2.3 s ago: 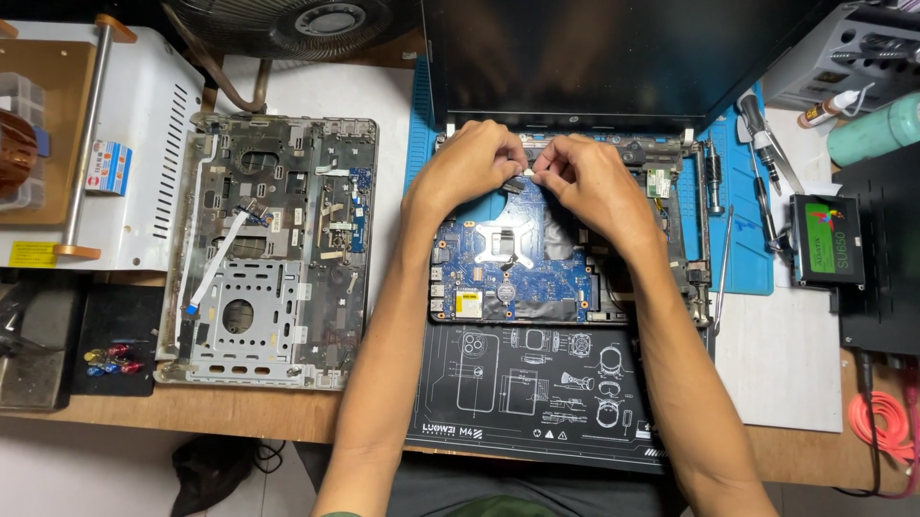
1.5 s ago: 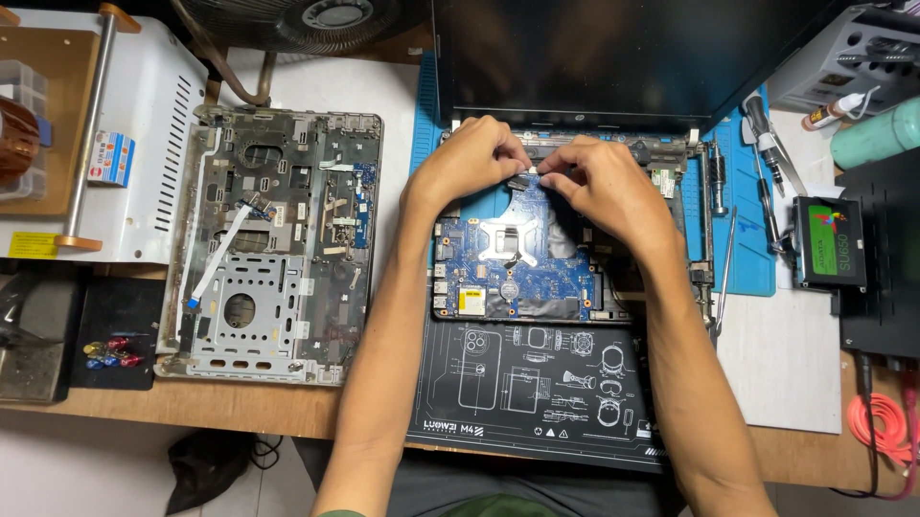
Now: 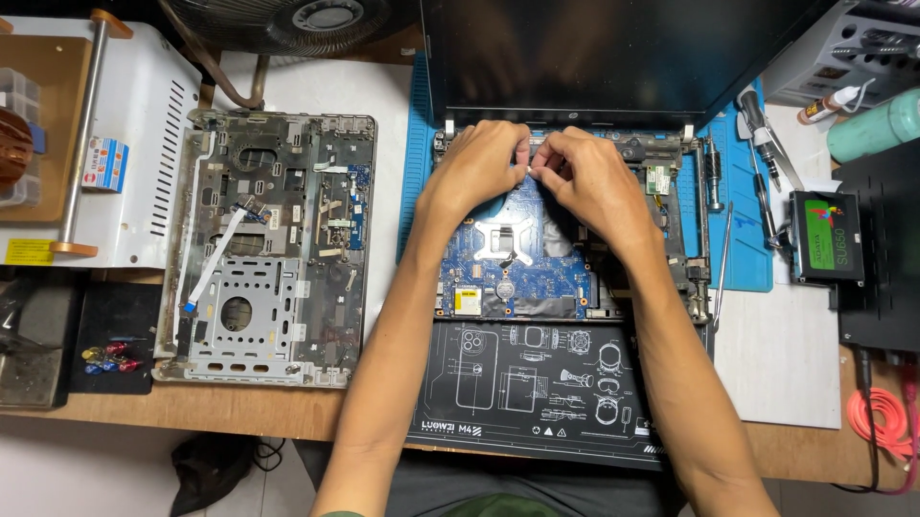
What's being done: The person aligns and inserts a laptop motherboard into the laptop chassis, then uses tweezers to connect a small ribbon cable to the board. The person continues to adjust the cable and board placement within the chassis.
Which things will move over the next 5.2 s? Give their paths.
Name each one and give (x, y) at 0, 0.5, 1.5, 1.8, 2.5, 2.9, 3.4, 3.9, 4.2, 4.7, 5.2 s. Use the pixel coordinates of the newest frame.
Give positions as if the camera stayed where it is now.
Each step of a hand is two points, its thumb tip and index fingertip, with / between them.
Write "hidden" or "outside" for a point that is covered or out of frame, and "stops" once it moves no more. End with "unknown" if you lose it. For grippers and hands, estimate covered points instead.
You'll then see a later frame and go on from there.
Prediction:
black display cable with connector: hidden hidden (524, 169) (508, 171) (477, 170) stops
left hand: (523, 168)/(512, 172) (522, 164)/(511, 173) (520, 165)/(511, 176) (502, 149)/(503, 163) (447, 155)/(443, 162) (453, 190)/(439, 181) (453, 176)/(444, 164) (450, 166)/(442, 157) (454, 166)/(444, 158) (452, 163)/(444, 158) (444, 165)/(445, 158)
right hand: (538, 173)/(540, 173) (537, 175)/(542, 174) (540, 175)/(545, 172) (538, 176)/(545, 169) (514, 194)/(521, 181) (511, 168)/(522, 165) (523, 153)/(513, 154) (534, 162)/(508, 160) (533, 163)/(506, 154) stops

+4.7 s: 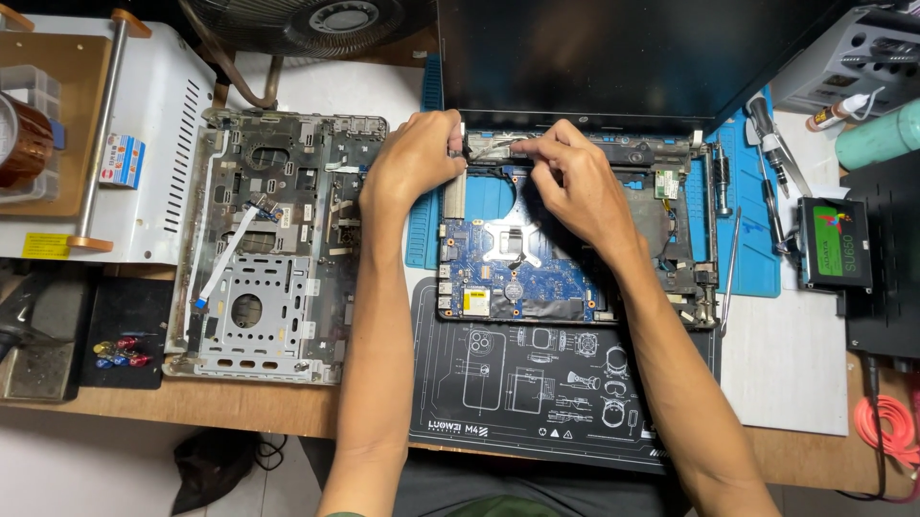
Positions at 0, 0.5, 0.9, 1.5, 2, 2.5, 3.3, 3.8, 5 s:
right hand: (541, 164)/(517, 152) (539, 166)/(516, 153) (539, 167)/(516, 154) (542, 167)/(517, 153) (540, 168)/(516, 153) (540, 168)/(516, 153) (541, 168)/(517, 153) (539, 169)/(515, 158) (520, 191)/(501, 183)

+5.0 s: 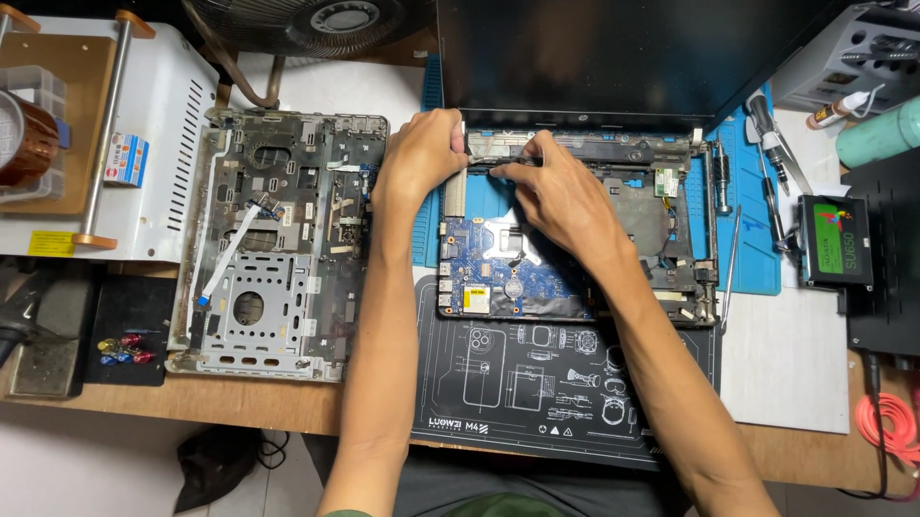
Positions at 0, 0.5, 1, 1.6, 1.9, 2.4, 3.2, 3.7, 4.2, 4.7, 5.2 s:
black display cable with connector: (486, 165) (485, 164) (488, 165) (489, 166) (488, 165) (507, 164) stops
left hand: (457, 159)/(458, 159) (455, 157)/(456, 157) (463, 158)/(464, 150) (462, 160)/(461, 162) (460, 161)/(462, 163) (493, 171)/(494, 171) (490, 159)/(489, 160) (497, 166)/(496, 163) (505, 175)/(508, 169) stops
right hand: (521, 188)/(502, 181) (516, 191)/(503, 185) (516, 174)/(511, 162) (522, 174)/(520, 154) (526, 163)/(520, 154) (523, 161)/(517, 156) (533, 169)/(522, 163) (540, 174)/(527, 168) (537, 173)/(529, 167) (537, 171)/(533, 167) (540, 173)/(537, 171)

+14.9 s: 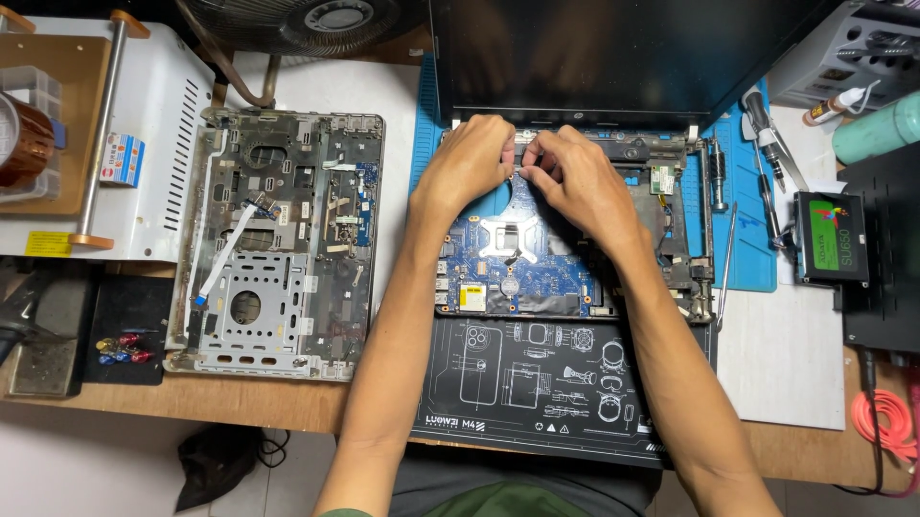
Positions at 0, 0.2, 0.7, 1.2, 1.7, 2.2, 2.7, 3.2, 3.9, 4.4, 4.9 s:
black display cable with connector: (515, 168) (517, 168) (514, 167) (492, 165) (498, 166) (497, 164) (484, 161) stops
left hand: (506, 163)/(498, 172) (504, 159)/(495, 171) (498, 160)/(494, 172) (486, 153)/(489, 156) (490, 162)/(491, 165) (489, 159)/(493, 163) (451, 149)/(462, 154) (453, 167)/(458, 155) (452, 166)/(458, 158) (457, 161)/(461, 158) (461, 159)/(464, 162)
right hand: (530, 173)/(531, 166) (529, 172)/(532, 167) (530, 171)/(533, 169) (527, 174)/(525, 154) (527, 174)/(517, 160) (527, 173)/(514, 163) (526, 171)/(508, 155) (525, 170)/(510, 170) stops

